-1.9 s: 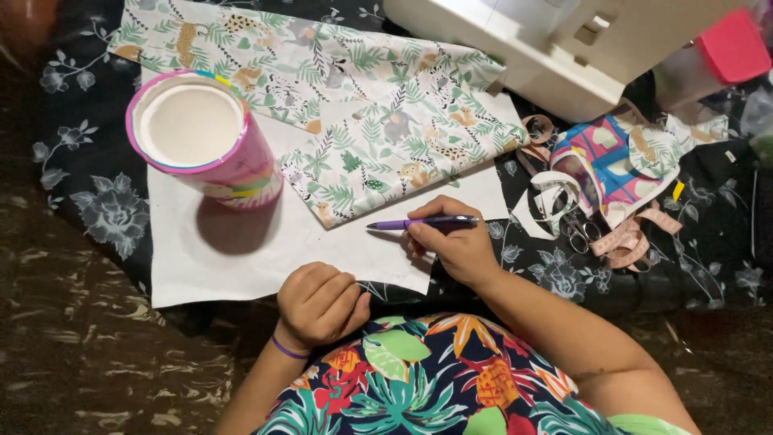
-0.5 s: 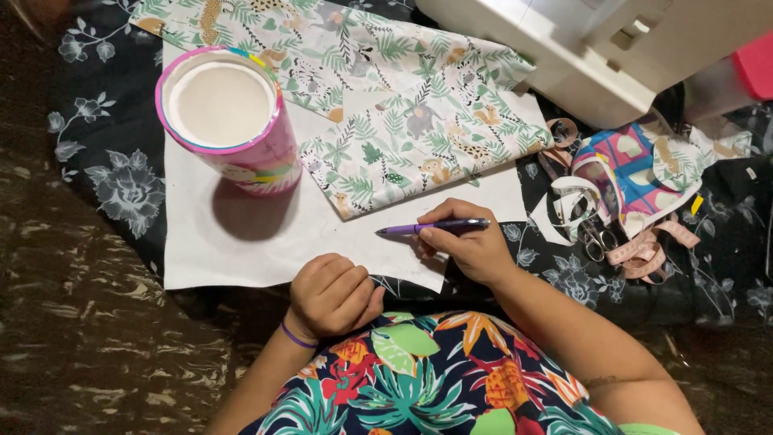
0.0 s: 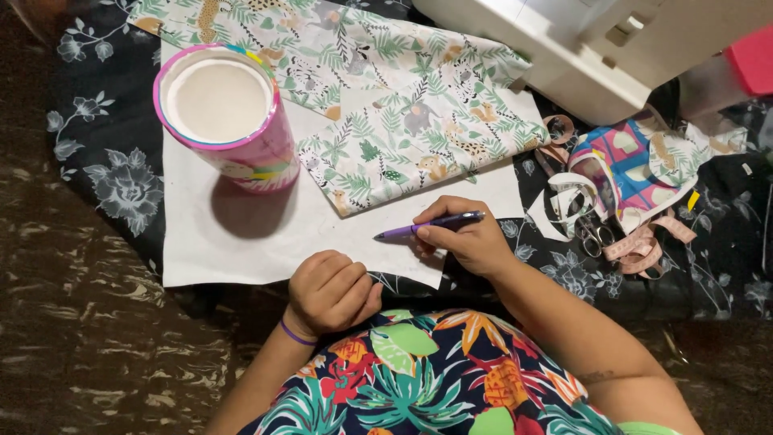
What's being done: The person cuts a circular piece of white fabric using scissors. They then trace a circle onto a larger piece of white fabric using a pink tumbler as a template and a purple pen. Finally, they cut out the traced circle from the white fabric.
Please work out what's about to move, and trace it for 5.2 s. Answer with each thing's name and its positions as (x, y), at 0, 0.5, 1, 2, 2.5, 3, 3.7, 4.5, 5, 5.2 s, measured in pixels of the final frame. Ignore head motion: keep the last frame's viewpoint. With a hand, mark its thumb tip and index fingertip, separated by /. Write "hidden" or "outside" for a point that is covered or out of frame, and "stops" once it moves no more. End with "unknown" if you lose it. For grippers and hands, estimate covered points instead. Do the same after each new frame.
purple pen: (429, 226) (429, 231) (432, 234) (442, 239) (461, 239) (464, 280) (471, 281) (490, 273) (503, 261) (507, 252)
left hand: (381, 281)/(370, 281) (382, 282)/(370, 281) (381, 282)/(369, 282) (383, 282)/(372, 280) (385, 282)/(375, 280) (404, 291)/(402, 280) (404, 292)/(403, 279) (430, 300)/(428, 286) (444, 298)/(443, 286) (443, 298)/(443, 286)
right hand: (415, 234)/(414, 225) (416, 237)/(415, 230) (417, 242)/(416, 236) (425, 246)/(425, 242) (447, 242)/(447, 240) (447, 281)/(450, 270) (456, 278)/(457, 270) (478, 271)/(475, 268) (489, 257)/(488, 254) (494, 248)/(493, 246)

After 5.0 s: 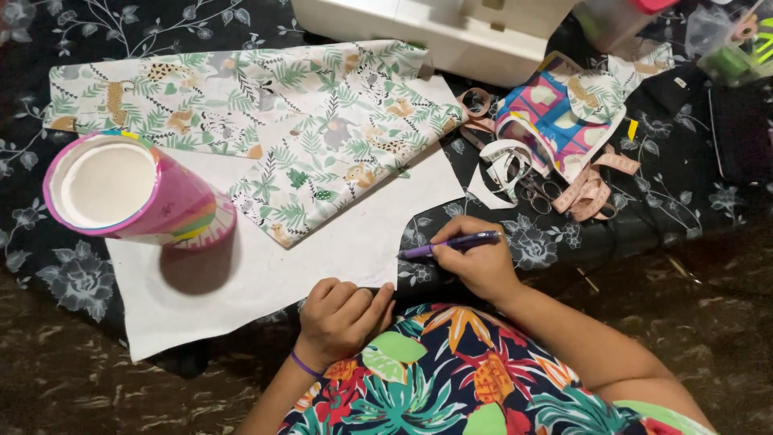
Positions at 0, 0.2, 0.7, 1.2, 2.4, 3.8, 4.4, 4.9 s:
purple pen: (449, 245) (451, 236) (449, 226) (442, 207) (418, 194) (363, 214) (497, 179) (503, 194)
left hand: (396, 299)/(392, 287) (396, 298)/(392, 287) (394, 295)/(390, 288) (393, 296)/(390, 286) (387, 305)/(385, 291) (382, 305)/(381, 292) (388, 306)/(380, 304) (380, 299)/(373, 304)
right hand: (435, 245)/(434, 243) (438, 236)/(437, 233) (437, 225)/(436, 222) (429, 208)/(429, 207) (405, 195)/(404, 194) (355, 218)/(351, 216) (508, 182)/(524, 163) (638, 201)/(642, 177)

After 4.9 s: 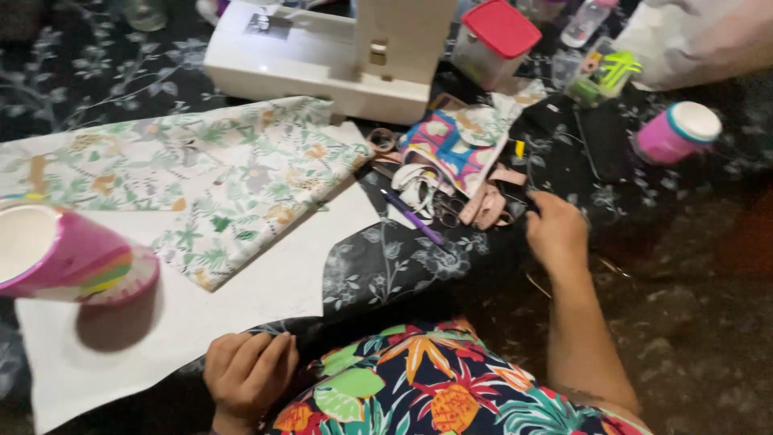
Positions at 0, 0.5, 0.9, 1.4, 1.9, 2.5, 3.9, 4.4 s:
metal scissors: (444, 205) (444, 205) (439, 206) (444, 173) (443, 178) (451, 170) (501, 172) (410, 254)
left hand: (293, 335)/(286, 341) (306, 331)/(301, 337) (293, 338)/(288, 344) (294, 333)/(289, 339) (306, 340)/(296, 326) (308, 345)/(300, 330) (296, 308)/(294, 320) (300, 312)/(298, 319)
right hand: (532, 215)/(531, 194) (444, 234)/(440, 224) (448, 222)/(454, 200) (463, 204)/(459, 209) (470, 219)/(454, 204) (482, 211)/(471, 196) (552, 178)/(542, 180) (421, 305)/(432, 289)

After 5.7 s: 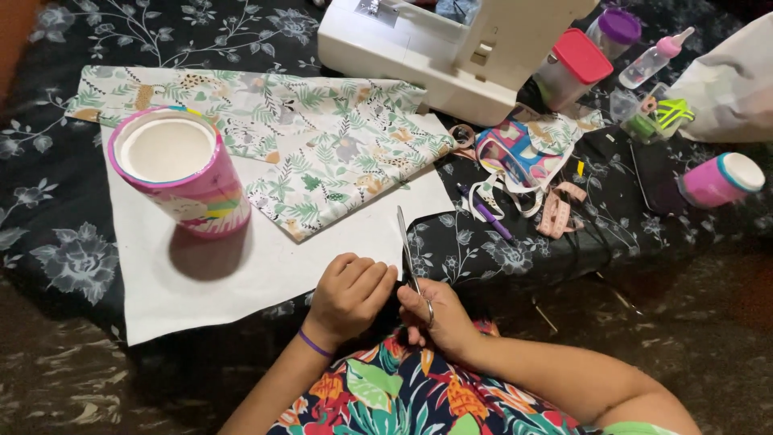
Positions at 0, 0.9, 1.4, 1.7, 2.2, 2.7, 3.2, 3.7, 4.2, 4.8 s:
metal scissors: (412, 268) (428, 265) (439, 252) (436, 239) (416, 223) (421, 221) (421, 213) (404, 202) (397, 197) (393, 195)
left hand: (391, 276)/(393, 269) (391, 270)/(391, 269) (394, 263)/(389, 267) (395, 261)/(390, 264) (388, 263)/(388, 262) (387, 261)/(385, 262) (387, 260)/(383, 265) (381, 263)/(379, 267) (377, 267)/(374, 271) (353, 278)/(345, 277)
right hand: (399, 287)/(408, 311) (426, 297)/(445, 303) (448, 287)/(477, 278) (454, 270)/(474, 268) (439, 251)/(456, 245) (446, 248)/(463, 230) (453, 238)/(462, 218) (443, 218)/(443, 204) (438, 207)/(437, 208) (438, 209)/(432, 202)

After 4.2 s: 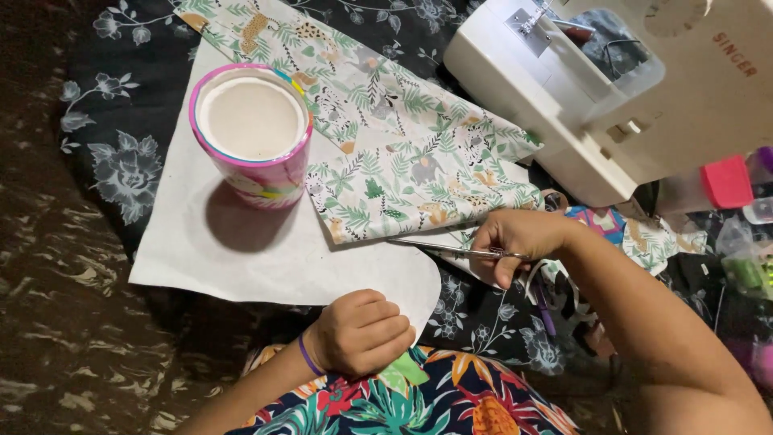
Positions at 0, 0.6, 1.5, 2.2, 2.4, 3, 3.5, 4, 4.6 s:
metal scissors: (461, 250) (458, 245) (432, 364) (412, 349) (410, 350) (402, 354) (383, 342) (371, 330) (357, 342)
white fabric: (308, 250) (304, 258) (309, 261) (306, 265) (306, 266) (308, 267) (308, 273) (304, 271) (302, 275)
left hand: (415, 333)/(409, 332) (384, 329)/(376, 323) (350, 309)/(344, 303) (354, 318)/(347, 310) (355, 317)/(348, 309) (357, 320)/(349, 315) (357, 323)/(351, 318) (355, 321)/(351, 316) (348, 322)/(345, 323)
right hand: (502, 287)/(496, 280) (499, 285)/(495, 271) (459, 430)/(468, 411) (418, 405)/(434, 398) (415, 408)/(433, 400) (396, 411)/(418, 409) (373, 387)/(386, 393) (352, 372)/(363, 384) (325, 372)/(341, 398)

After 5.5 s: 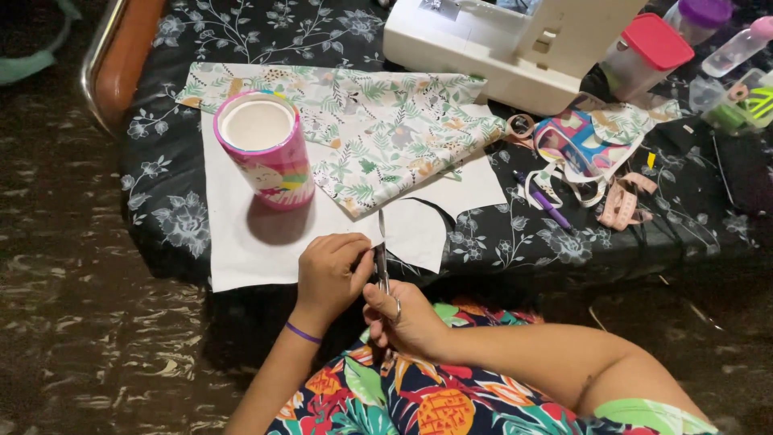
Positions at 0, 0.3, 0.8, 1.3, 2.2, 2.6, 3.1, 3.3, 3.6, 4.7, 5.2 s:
metal scissors: (383, 266) (376, 269) (371, 270) (371, 271) (483, 195) (465, 172) (456, 168) (444, 176) (439, 173) (439, 171) (453, 181)
left hand: (368, 251)/(370, 248) (367, 251)/(368, 247) (367, 250)/(367, 248) (367, 250)/(368, 247) (433, 256)/(429, 237) (422, 244)/(421, 242) (418, 242)/(417, 241) (417, 243)/(416, 240) (414, 244)/(413, 242) (408, 247)/(411, 246) (415, 244)/(415, 232)
right hand: (366, 284)/(374, 309) (350, 290)/(353, 313) (335, 296)/(344, 306) (333, 294)/(342, 303) (517, 219)/(504, 208) (505, 181)/(491, 187) (498, 167)/(483, 180) (484, 175)/(468, 185) (479, 173)/(464, 181) (480, 175)/(471, 174) (497, 200)/(491, 180)

